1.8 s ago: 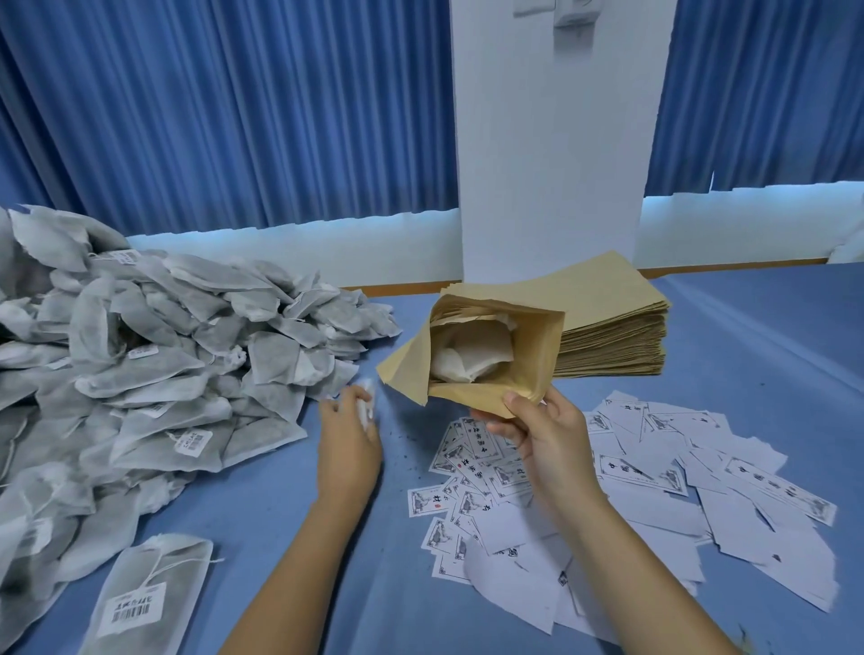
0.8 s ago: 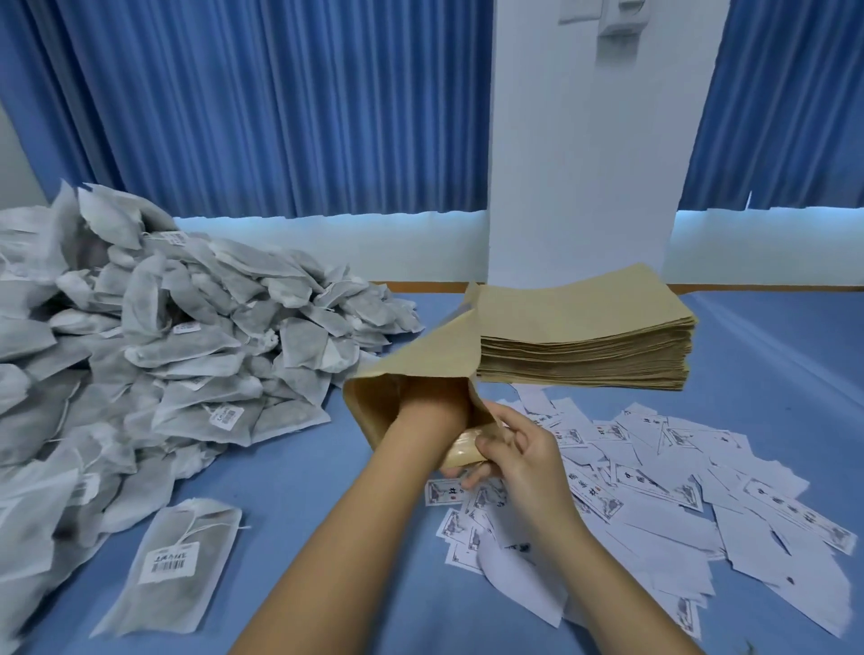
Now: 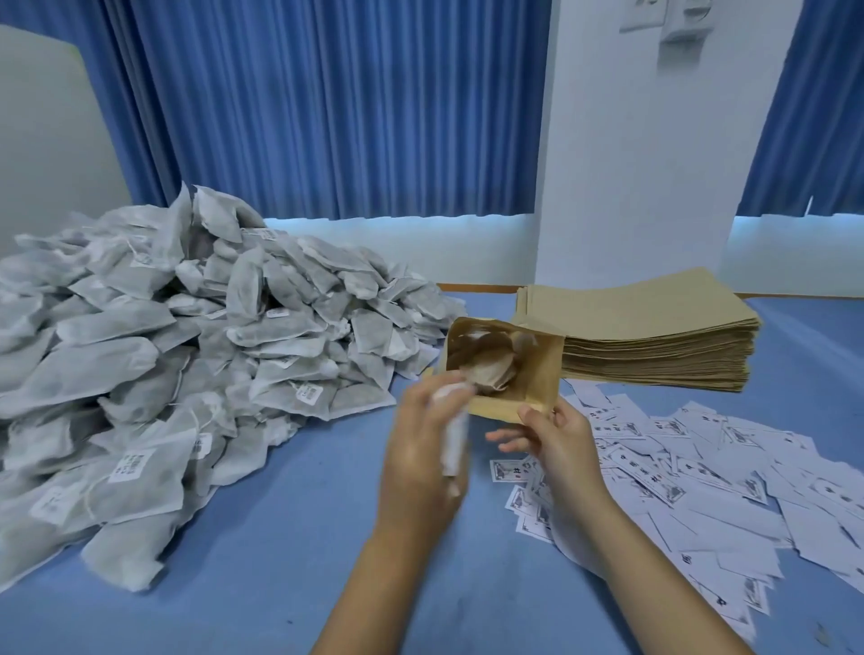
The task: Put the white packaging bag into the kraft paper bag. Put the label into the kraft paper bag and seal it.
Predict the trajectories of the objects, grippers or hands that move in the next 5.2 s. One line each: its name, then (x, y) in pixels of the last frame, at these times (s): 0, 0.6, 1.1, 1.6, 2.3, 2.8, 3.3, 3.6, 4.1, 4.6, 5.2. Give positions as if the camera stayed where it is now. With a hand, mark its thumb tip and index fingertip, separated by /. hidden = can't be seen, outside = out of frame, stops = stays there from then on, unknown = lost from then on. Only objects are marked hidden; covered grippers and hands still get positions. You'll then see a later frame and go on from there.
kraft paper bag: (499, 367) (511, 361) (520, 382) (517, 383) (512, 382) (506, 386) (520, 389) (519, 392) (512, 393) (492, 405) (495, 407)
printed paper label: hidden hidden hidden (631, 438) (516, 403) (516, 398) hidden hidden hidden hidden hidden
left hand: (457, 420)/(473, 378) (540, 385)/(551, 377) (511, 397)/(513, 371) (510, 396)/(513, 369) (496, 389)/(500, 368) (493, 385)/(499, 362) (589, 459)/(598, 454) (592, 427)/(610, 446) (589, 423)/(584, 416) (525, 410)/(552, 423) (539, 428)/(566, 449)
right hand: (520, 407)/(512, 400) (546, 428)/(547, 421) (630, 464)/(626, 459) (651, 437)/(659, 461) (520, 418)/(527, 402) (543, 419)/(546, 422) (584, 408)/(584, 409) (582, 417)/(600, 425) (568, 405)/(569, 408) (561, 410)/(555, 412) (573, 410)/(574, 414)

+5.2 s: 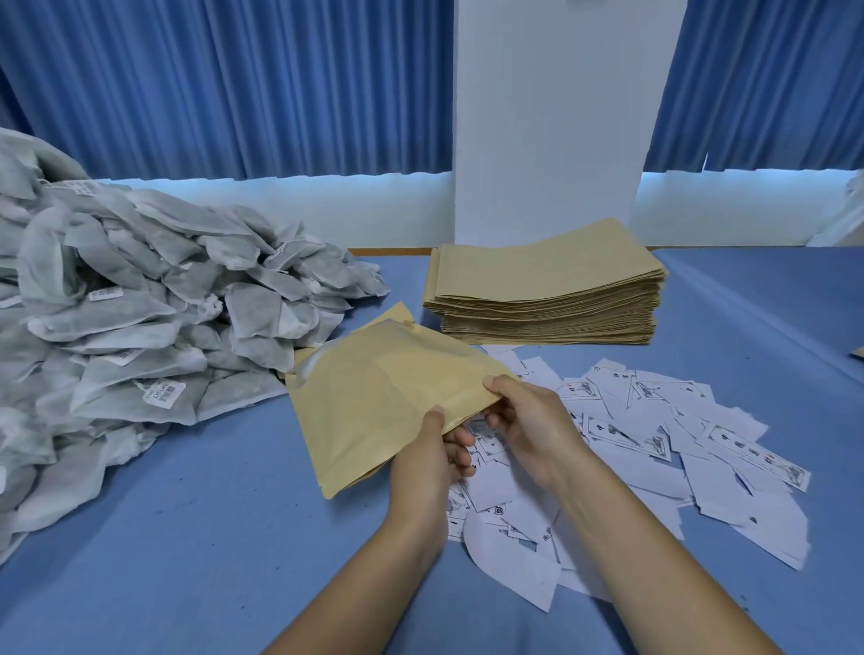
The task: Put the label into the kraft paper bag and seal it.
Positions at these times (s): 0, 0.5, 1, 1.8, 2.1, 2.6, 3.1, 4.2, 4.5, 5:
kraft paper bag: (391, 392) (391, 393) (395, 392) (405, 389) (417, 381) (428, 370) (437, 369) stops
left hand: (442, 410)/(471, 432) (445, 409)/(474, 432) (442, 411)/(470, 438) (444, 411)/(460, 451) (421, 402)/(440, 440) (424, 411)/(430, 434) (415, 413)/(410, 454) (432, 428)/(418, 458) stops
right hand: (480, 385)/(480, 391) (493, 380)/(487, 393) (485, 377)/(484, 391) (452, 407)/(469, 428) (487, 383)/(488, 401) (464, 386)/(469, 398) (452, 396)/(457, 405) (447, 421)/(452, 414) (460, 411)/(467, 409) (475, 401)/(481, 404)

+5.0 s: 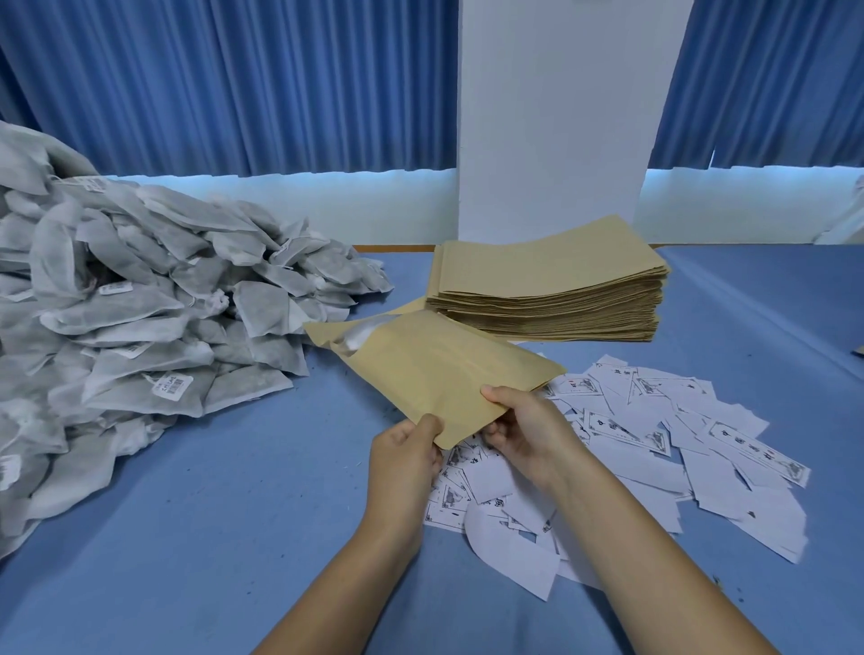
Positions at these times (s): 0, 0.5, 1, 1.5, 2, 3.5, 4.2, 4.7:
kraft paper bag: (439, 369) (438, 370) (439, 371) (442, 370) (438, 370) (435, 375) (388, 345) (477, 256)
left hand: (437, 422)/(421, 450) (437, 423)/(418, 453) (441, 425)/(421, 450) (439, 425)/(415, 451) (428, 424)/(411, 443) (420, 419)/(408, 445) (422, 358)/(410, 396) (629, 243)/(613, 282)
right hand: (477, 396)/(483, 399) (493, 389)/(499, 390) (502, 389)/(511, 385) (516, 384)/(520, 385) (523, 381)/(530, 382) (480, 393)/(485, 382) (499, 364)/(496, 361) (646, 344)/(626, 333)

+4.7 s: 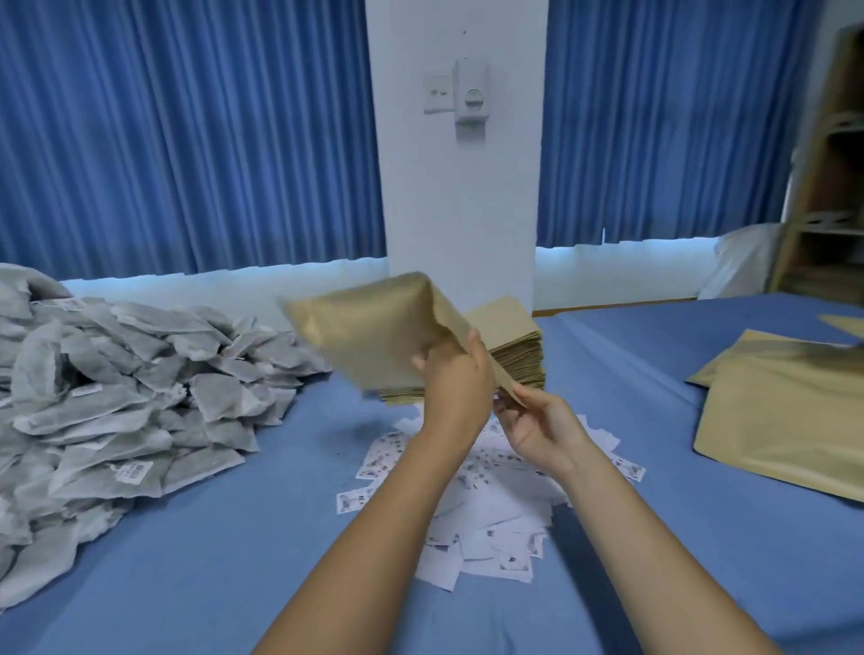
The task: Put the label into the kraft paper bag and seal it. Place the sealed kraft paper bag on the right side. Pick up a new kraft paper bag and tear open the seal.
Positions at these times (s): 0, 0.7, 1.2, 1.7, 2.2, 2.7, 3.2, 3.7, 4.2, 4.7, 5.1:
kraft paper bag: (398, 335) (684, 307) (564, 343) stops
kraft paper bag: (493, 328) (493, 328) (493, 328) (493, 328) (493, 328) (493, 328) (493, 328) (456, 334) (371, 306) (399, 345) (314, 323)
heap of white sachets: (128, 398) (128, 398) (128, 398) (128, 398) (128, 398) (65, 399) (74, 418) (107, 422) stops
left hand: (464, 325)/(467, 348) (664, 366)/(653, 367) (641, 387)/(620, 374) (467, 382)/(468, 369) (238, 367)/(228, 341) (226, 387)/(203, 361) (274, 398)/(265, 378) (344, 421)/(340, 408) (390, 382)/(386, 383) (313, 398)/(321, 394) (276, 343)/(279, 342)
right hand: (504, 387)/(489, 381) (698, 362)/(718, 344) (623, 397)/(613, 397) unknown

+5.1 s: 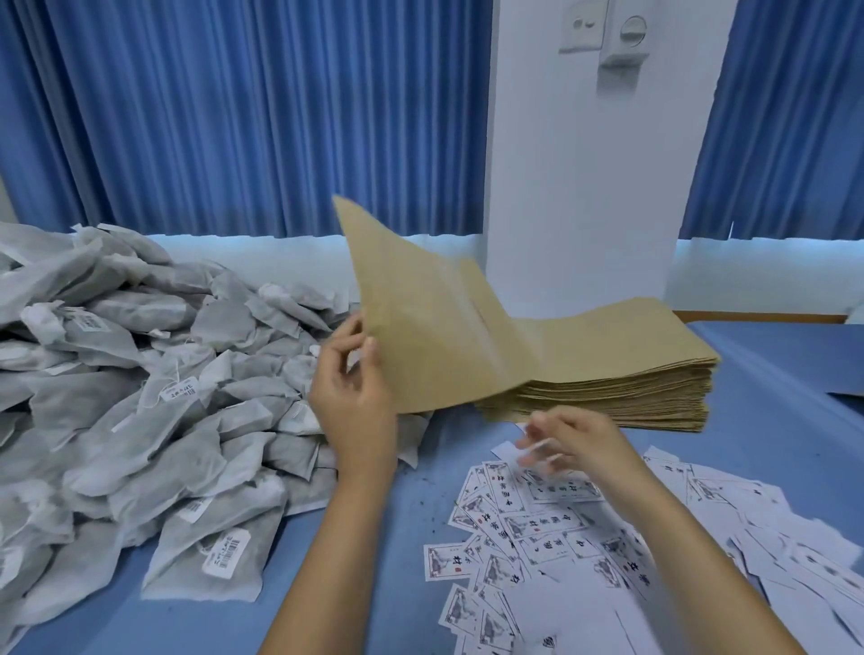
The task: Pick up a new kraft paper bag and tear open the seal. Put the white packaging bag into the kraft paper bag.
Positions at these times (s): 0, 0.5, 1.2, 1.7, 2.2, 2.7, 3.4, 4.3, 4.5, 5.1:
kraft paper bag: (435, 321) (506, 371) (500, 385) (503, 376) (496, 390) (501, 398) (506, 394) (555, 374) (564, 372) (553, 376)
white sachet: hidden (385, 430) (385, 430) (385, 430) (385, 430) (385, 430) (385, 430) (417, 453) (447, 390) (558, 453)
left hand: (370, 338)/(376, 339) (530, 446)/(533, 442) (505, 439)/(501, 439) (494, 467)/(495, 461) (491, 440)/(490, 415) (458, 466)/(488, 412) (459, 439)/(482, 381) (431, 452)/(417, 437) (444, 403)/(438, 410) (571, 492)/(549, 420)
right hand: (531, 413)/(524, 431) (522, 431)/(504, 439) (514, 449)/(500, 450) (511, 454)/(512, 464) (501, 457)/(483, 456) (537, 463)/(514, 462) (554, 472)/(530, 461) (558, 414)/(553, 394) (561, 413)/(552, 395) (570, 467)/(544, 424)

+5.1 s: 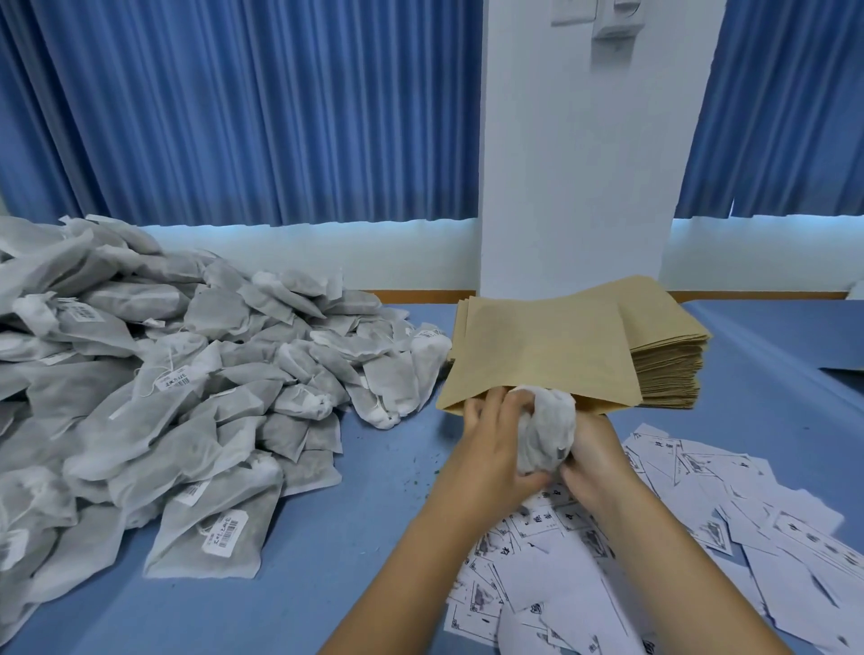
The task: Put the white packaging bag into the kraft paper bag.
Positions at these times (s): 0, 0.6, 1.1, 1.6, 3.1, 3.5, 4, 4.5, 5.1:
kraft paper bag: (543, 355) (508, 361) (538, 349) (538, 349) (538, 351) (538, 352) (534, 354) (523, 354) (493, 359)
white sachet: (543, 428) (539, 394) (536, 369) (535, 371) (534, 376) (537, 376) (533, 378) hidden hidden
white sachet: (389, 385) (389, 385) (389, 385) (401, 389) (431, 452) (416, 438) (406, 403) (540, 435) hidden
left hand: (559, 467)/(537, 398) (506, 391)/(500, 378) (421, 386)/(395, 358) (431, 414)/(415, 403) (415, 407)/(409, 421) (469, 475)/(445, 407) (400, 427)/(423, 378) (523, 469)/(569, 407) (494, 362)/(484, 346)
right hand: (559, 444)/(534, 403) (520, 441)/(510, 399) (540, 415)/(540, 372) (537, 409)/(542, 374) (536, 413)/(543, 379) (537, 413)/(542, 384) (533, 417)/(537, 383) (539, 411)/(534, 406) (509, 443)/(501, 400)

